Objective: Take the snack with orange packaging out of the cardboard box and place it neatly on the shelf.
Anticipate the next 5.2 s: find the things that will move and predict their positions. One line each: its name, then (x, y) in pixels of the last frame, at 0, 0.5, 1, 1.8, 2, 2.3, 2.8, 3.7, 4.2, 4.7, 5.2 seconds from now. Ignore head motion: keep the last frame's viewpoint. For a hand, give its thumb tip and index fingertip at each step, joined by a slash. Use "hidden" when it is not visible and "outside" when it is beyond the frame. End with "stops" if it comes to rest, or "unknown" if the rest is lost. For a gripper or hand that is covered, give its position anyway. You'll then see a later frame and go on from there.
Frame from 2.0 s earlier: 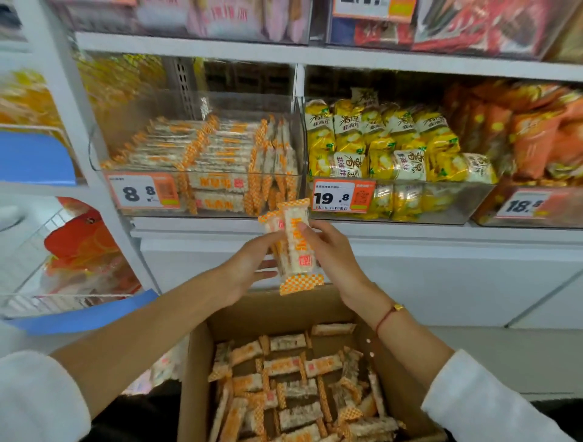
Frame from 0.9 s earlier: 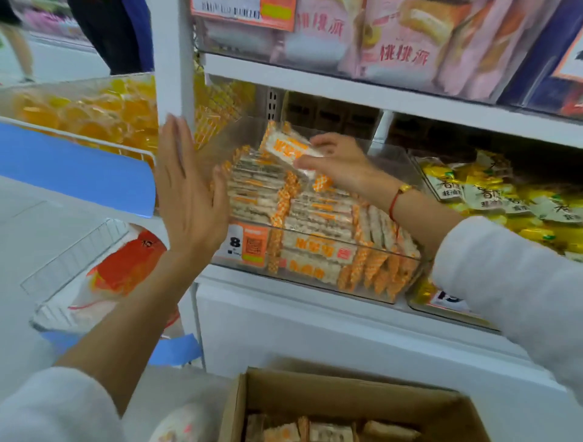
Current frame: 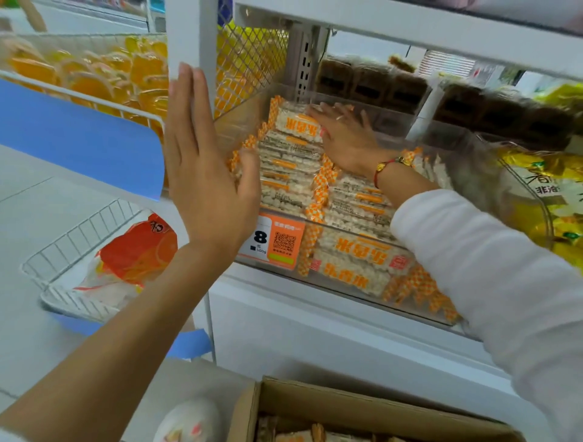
second bunch of orange-and-white snack bars: hidden hidden hidden hidden hidden hidden outside outside outside outside (444, 314)
left hand: (239, 147)/(194, 78) (239, 148)/(191, 76) (345, 269)/(364, 240) outside outside outside outside/(336, 429) outside outside/(454, 400) (444, 359)/(437, 351) (548, 285)/(429, 243)
right hand: (325, 130)/(310, 104) (316, 130)/(309, 97) (434, 312)/(410, 291) outside outside outside outside outside outside/(464, 425) outside/(466, 423) (463, 385)/(470, 253)

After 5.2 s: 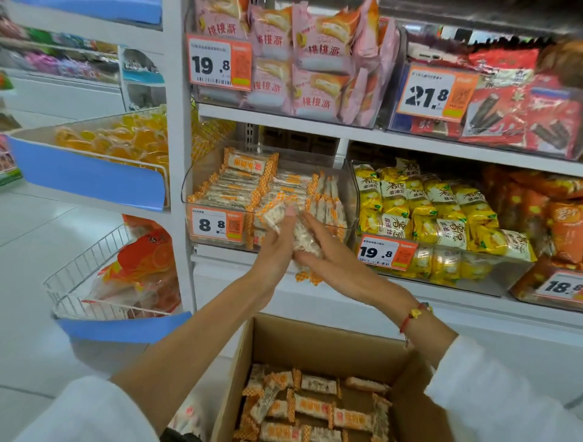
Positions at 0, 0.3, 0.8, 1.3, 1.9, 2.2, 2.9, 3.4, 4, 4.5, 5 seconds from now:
second bunch of orange-and-white snack bars: (293, 232) (263, 176) (238, 166) (235, 164) (233, 166) (232, 164) (246, 167) stops
small bunch of orange-and-white snack bars: hidden hidden hidden hidden hidden hidden hidden hidden (283, 394) (309, 347) (328, 325)
third bunch of orange-and-white snack bars: hidden hidden hidden hidden hidden hidden hidden hidden (318, 425) (351, 368) (360, 326)
left hand: (299, 204)/(294, 210) (223, 162)/(206, 154) (203, 180)/(176, 156) (203, 181)/(175, 154) (203, 181)/(175, 156) (204, 181)/(175, 155) (271, 296)/(276, 290) (284, 403)/(266, 366) (289, 403)/(273, 387) (313, 346)/(304, 348) (326, 310)/(322, 313)
right hand: (290, 248)/(297, 206) (263, 192)/(268, 160) (241, 176)/(240, 155) (246, 169)/(244, 154) (243, 167)/(242, 153) (240, 166)/(236, 149) (329, 334)/(319, 327) (325, 435)/(326, 390) (333, 440)/(329, 413) (341, 369)/(339, 373) (346, 315)/(333, 313)

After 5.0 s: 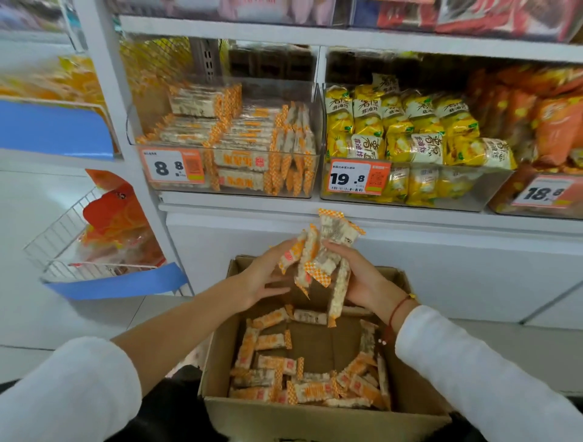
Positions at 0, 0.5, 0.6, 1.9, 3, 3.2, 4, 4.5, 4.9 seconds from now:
small bunch of orange-and-white snack bars: (301, 255) (286, 245) (280, 237) (187, 122) (200, 114) (200, 115) (200, 119) hidden hidden
third bunch of orange-and-white snack bars: (334, 253) (319, 219) (313, 214) (259, 116) (255, 118) (245, 119) (237, 119) (212, 111) (193, 115)
left hand: (296, 241)/(296, 246) (296, 211)/(299, 226) (285, 206)/(293, 222) (180, 127)/(180, 99) (195, 97)/(199, 81) (216, 124)/(222, 108) (185, 114)/(186, 108) (176, 104)/(179, 92) (178, 129)/(172, 103)
right hand: (319, 244)/(308, 245) (301, 215)/(296, 216) (295, 216)/(288, 217) (243, 118)/(266, 119) (234, 116)/(255, 105) (228, 125)/(256, 109) (232, 115)/(245, 104) (216, 127)/(211, 99) (191, 132)/(184, 99)

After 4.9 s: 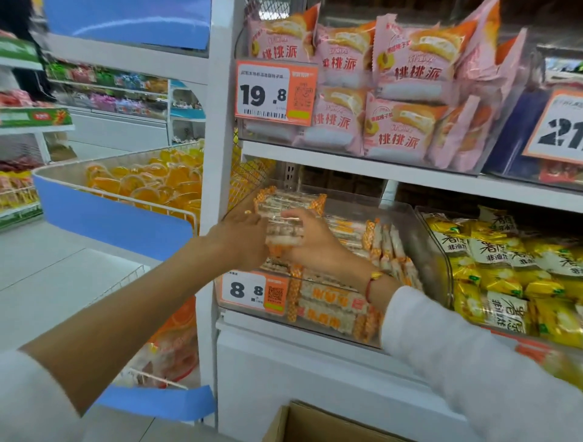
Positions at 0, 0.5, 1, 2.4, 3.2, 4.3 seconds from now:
third bunch of orange-and-white snack bars: (284, 232) (294, 244) (287, 229) (280, 239) (291, 231) (279, 233)
left hand: (266, 246)/(263, 216) (277, 250)/(283, 218) (254, 228)/(283, 203) (258, 238)/(275, 211) (275, 240)/(285, 203) (257, 231)/(264, 206)
right hand: (279, 252)/(277, 215) (308, 214)/(309, 212) (299, 210)/(306, 213) (298, 221)/(296, 203) (306, 213)/(306, 210) (290, 235)/(295, 205)

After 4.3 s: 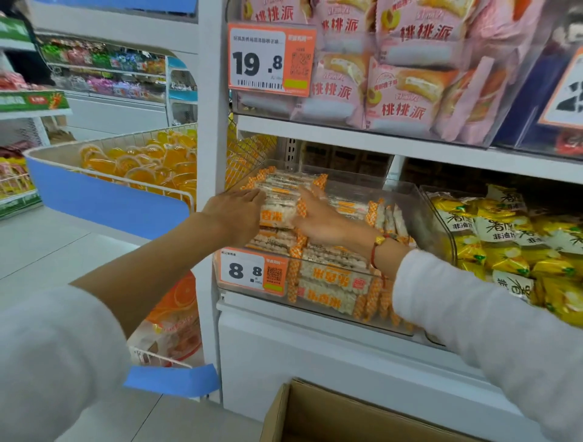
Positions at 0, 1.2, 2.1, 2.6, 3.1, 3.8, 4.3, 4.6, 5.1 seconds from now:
fourth bunch of orange-and-white snack bars: hidden hidden hidden outside (363, 396) (316, 269) (325, 243) (383, 217) (354, 205)
left hand: (255, 211)/(262, 186) (349, 395)/(351, 382) outside outside (303, 358)/(305, 368) (297, 241)/(307, 275) (300, 222)/(292, 271) (257, 212)/(270, 197) (264, 224)/(272, 208)
right hand: (289, 216)/(295, 185) outside/(381, 441) outside outside (395, 395)/(380, 392) (314, 275)/(328, 252) (318, 266)/(312, 242) (364, 225)/(361, 213) (340, 213)/(339, 206)

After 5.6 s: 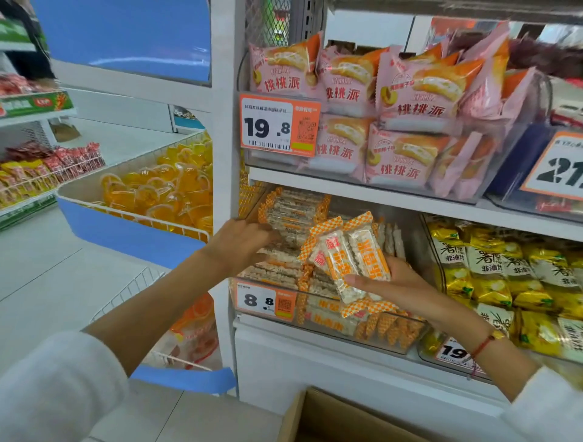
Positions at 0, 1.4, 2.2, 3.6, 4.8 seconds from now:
fourth bunch of orange-and-white snack bars: (351, 262) (283, 262) (275, 271) hidden hidden
single orange-and-white snack bar: hidden (300, 253) (314, 272) (367, 278) (376, 273)
left hand: (273, 251)/(284, 232) (250, 266)/(249, 239) (235, 284)/(261, 253) (310, 255)/(305, 234) (317, 250)/(296, 232)
right hand: (344, 278)/(347, 259) (301, 265)/(302, 242) (326, 276)/(323, 262) (376, 289)/(383, 272) (387, 280)/(391, 263)

